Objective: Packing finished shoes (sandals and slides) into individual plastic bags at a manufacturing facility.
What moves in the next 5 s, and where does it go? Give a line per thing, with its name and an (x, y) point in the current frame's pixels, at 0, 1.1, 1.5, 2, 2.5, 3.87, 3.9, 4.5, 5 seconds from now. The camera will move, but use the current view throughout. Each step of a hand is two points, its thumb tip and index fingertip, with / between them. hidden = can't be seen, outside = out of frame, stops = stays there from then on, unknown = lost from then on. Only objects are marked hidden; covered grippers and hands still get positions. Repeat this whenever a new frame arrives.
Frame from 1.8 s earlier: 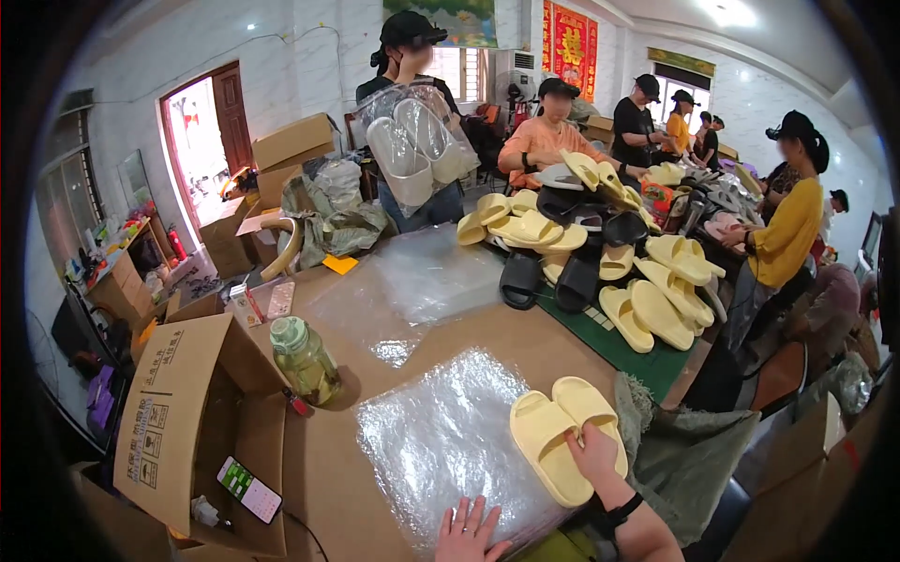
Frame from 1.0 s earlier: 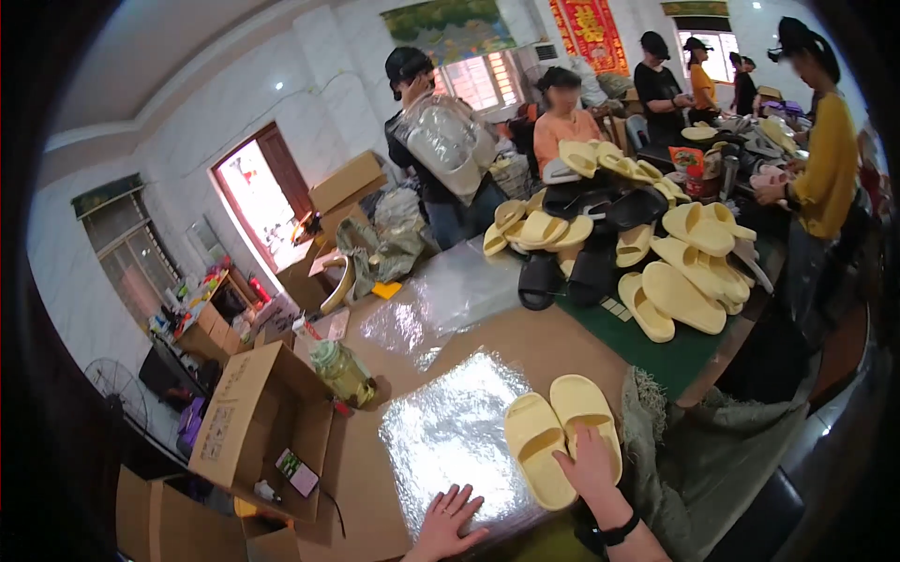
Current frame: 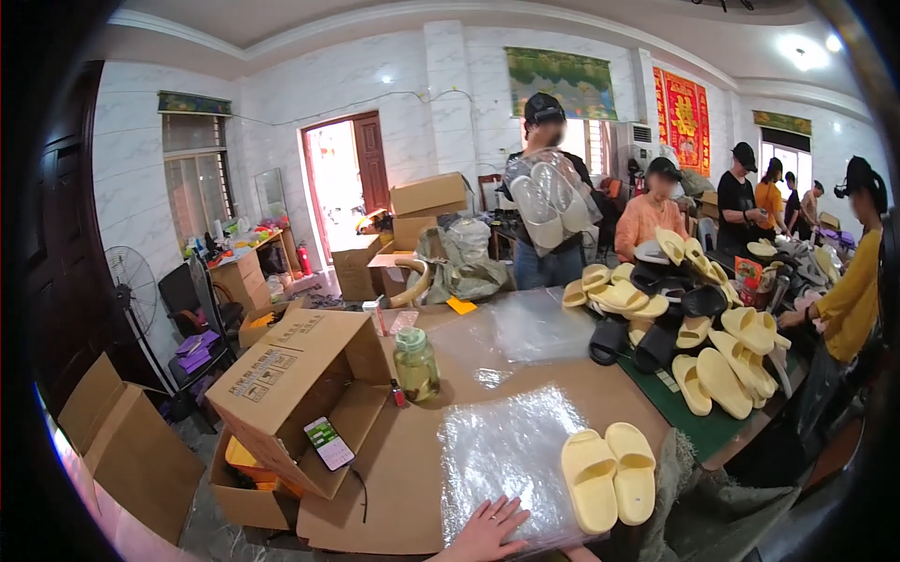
pair of yellow slides: (609, 476) (609, 476) (609, 476) (609, 476) (609, 476) (609, 476) (609, 476) (607, 469) (618, 498)
right hand: (553, 528)/(548, 520) (556, 501)/(557, 486) (573, 513)/(577, 498) (577, 507)/(588, 491) (530, 541)/(528, 535) (591, 526)/(590, 521) (600, 513)/(603, 507) (602, 464)/(616, 469) (625, 506)/(631, 503)

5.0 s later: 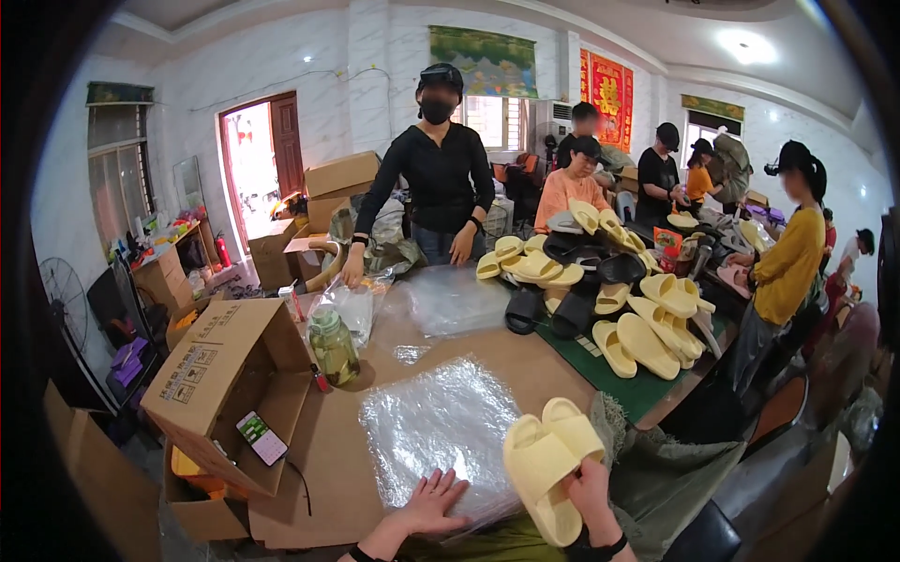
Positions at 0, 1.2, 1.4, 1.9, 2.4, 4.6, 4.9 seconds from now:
pair of yellow slides: (554, 464) (501, 513) (517, 509) (477, 444) (469, 452) (649, 479) (608, 463)
clear plastic bag: (443, 436) (448, 436) (446, 443) (445, 444) (450, 444) (651, 479) (608, 463)
left hand: (469, 523)/(464, 481) (453, 462)/(456, 454) (456, 470)/(462, 459) (505, 519)/(515, 495) (442, 484)/(416, 452) (439, 491)/(410, 458) (435, 493)/(406, 460)
right hand: (563, 471)/(569, 467) (519, 522)/(524, 514) (520, 519)/(533, 513) (478, 458)/(489, 450) (510, 509)/(504, 503) (657, 484)/(645, 478) (633, 452)/(636, 448)

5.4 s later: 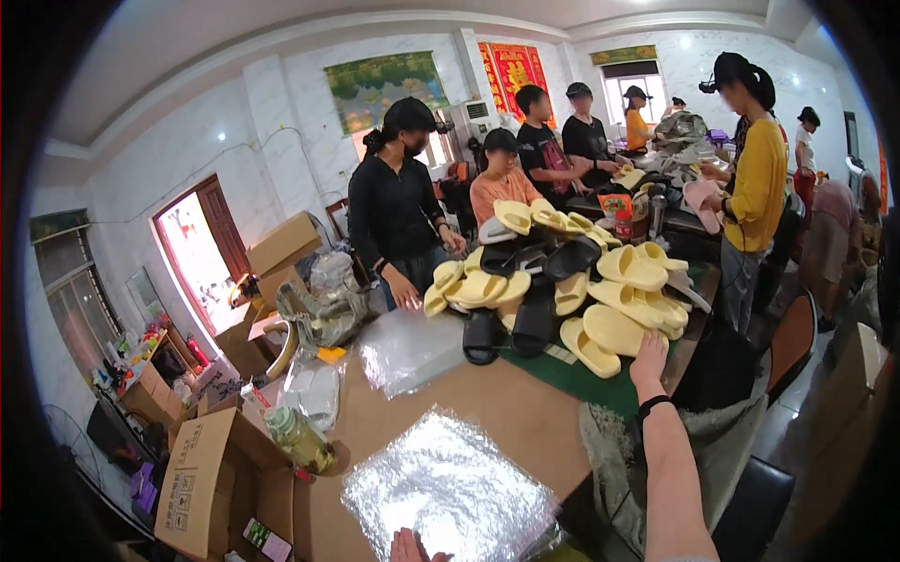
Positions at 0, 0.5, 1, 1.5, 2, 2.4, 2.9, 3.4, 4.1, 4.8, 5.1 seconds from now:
pair of yellow slides: (606, 337) (547, 357) (483, 410) (492, 409) (470, 415) (473, 412) (470, 368) (457, 521) (542, 477) (533, 547) outside
left hand: (442, 556)/(411, 533) outside/(407, 541) (445, 557)/(403, 535) (447, 554)/(406, 534) (449, 556)/(412, 539) (449, 553)/(412, 535) (450, 551)/(413, 532) (446, 552)/(410, 532) outside/(409, 528) (449, 544)/(452, 528) (446, 546)/(447, 529)
right hand: (640, 358)/(649, 329) (568, 379)/(574, 355) (511, 417)/(525, 416) (507, 428)/(532, 412) (462, 418)/(490, 404) (469, 409)/(490, 400) (485, 372)/(494, 356) (458, 519)/(469, 507) (547, 471)/(555, 475) (555, 540)/(548, 519) outside/(523, 550)

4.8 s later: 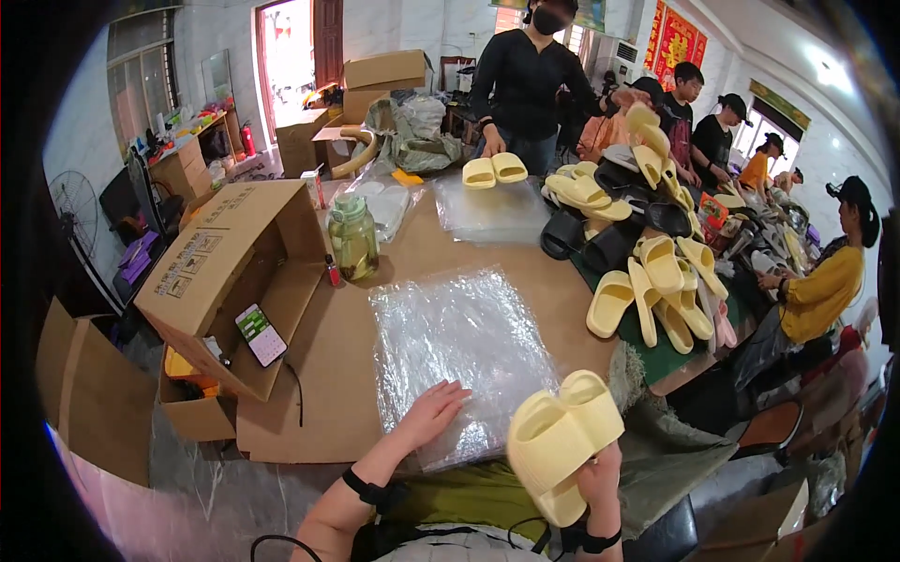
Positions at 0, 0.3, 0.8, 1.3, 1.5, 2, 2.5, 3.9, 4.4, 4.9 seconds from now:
pair of yellow slides: (565, 443) (523, 455) (513, 460) (528, 448) (502, 425) (488, 376) (489, 375) (495, 379) (594, 377) (603, 443)
clear plastic bag: (461, 365) (465, 361) (460, 358) (466, 364) (472, 375) (479, 376) (475, 368) (478, 367) (596, 392) (604, 447)
left hand: (460, 405)/(469, 391) (455, 406)/(464, 390) (462, 408)/(468, 396) (472, 416)/(477, 403) (491, 435)/(502, 421) (466, 452)/(471, 419) (444, 416)/(429, 380) (439, 421)/(420, 388) (437, 421)/(416, 386) (422, 425)/(400, 387)
right hand: (567, 450)/(574, 426) (527, 473)/(531, 445) (514, 473)/(520, 452) (523, 450)/(536, 440) (501, 428)/(512, 417) (485, 429)/(500, 402) (491, 373)/(512, 372) (491, 376)/(502, 380) (596, 391)/(594, 384) (623, 461)/(614, 455)

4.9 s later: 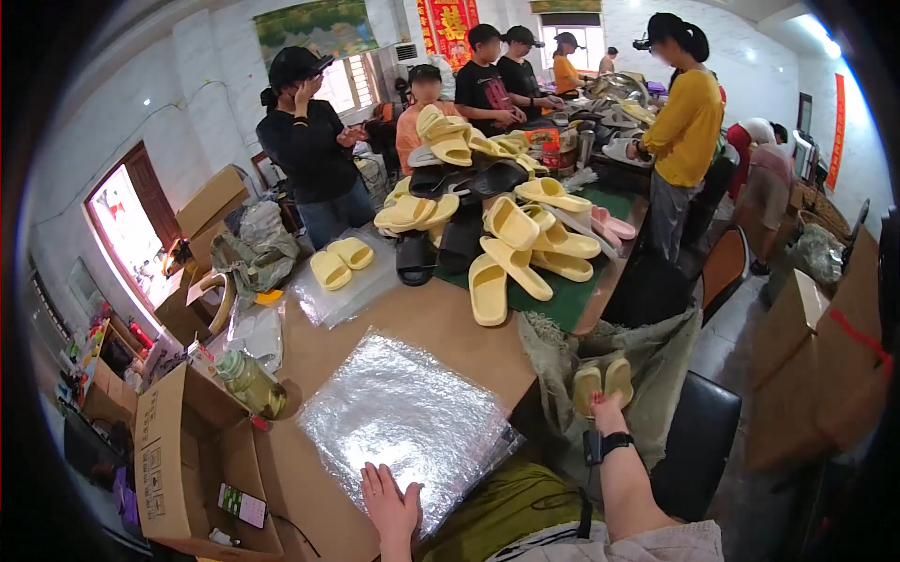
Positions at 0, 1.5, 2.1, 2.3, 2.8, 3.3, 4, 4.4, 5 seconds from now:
pair of yellow slides: (527, 266) (487, 255) (454, 157) (395, 167) (375, 391) (391, 447) (413, 407) (473, 418) (513, 428)
left hand: (418, 487)/(380, 467) (429, 478)/(394, 460) (434, 473)/(399, 455) (437, 473)/(400, 457) (437, 471)/(400, 454) (427, 472)/(407, 456) (440, 470)/(400, 453) (448, 478)/(391, 451) (429, 481)/(378, 458)
right hand: (630, 388)/(620, 389) (486, 291)/(503, 277) (495, 213)/(497, 205) (479, 243)/(479, 227) (467, 421)/(462, 406) (422, 465)/(435, 435) (408, 400)/(432, 398) (482, 410)/(486, 399) (520, 420)/(516, 400)

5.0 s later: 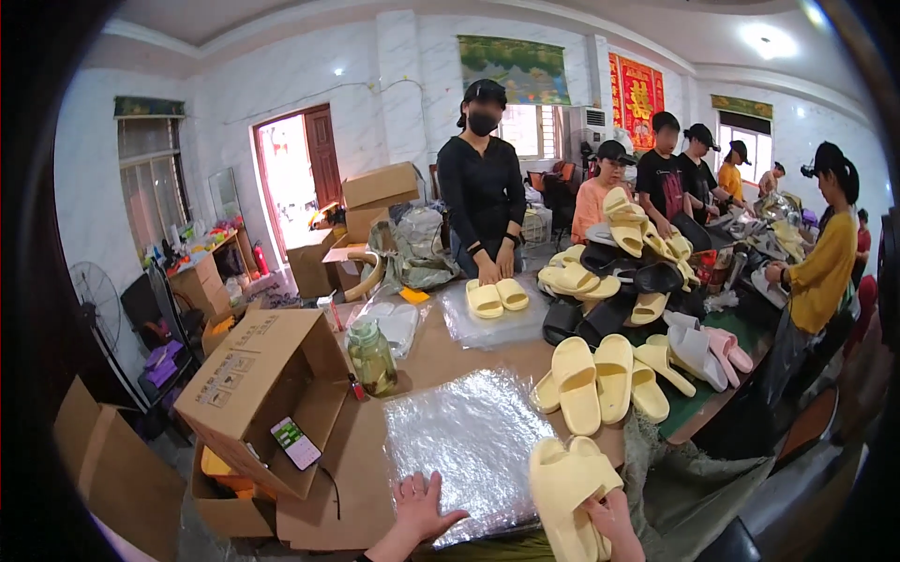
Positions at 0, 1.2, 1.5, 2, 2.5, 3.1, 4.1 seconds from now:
pair of yellow slides: (575, 496) (572, 501) (568, 503) (561, 511) (568, 506) (523, 502) (492, 458)
left hand: (467, 513)/(433, 475) (477, 505)/(484, 492) (467, 483)/(476, 478) (478, 489)/(485, 479) (499, 507)/(500, 486) (524, 526)/(540, 499) (452, 508)/(443, 480)
right hand: (580, 494)/(584, 477) (577, 508)/(583, 488) (573, 518)/(578, 492) (557, 524)/(569, 518) (558, 523)/(572, 516) (528, 513)/(535, 508) (518, 473)/(525, 471)

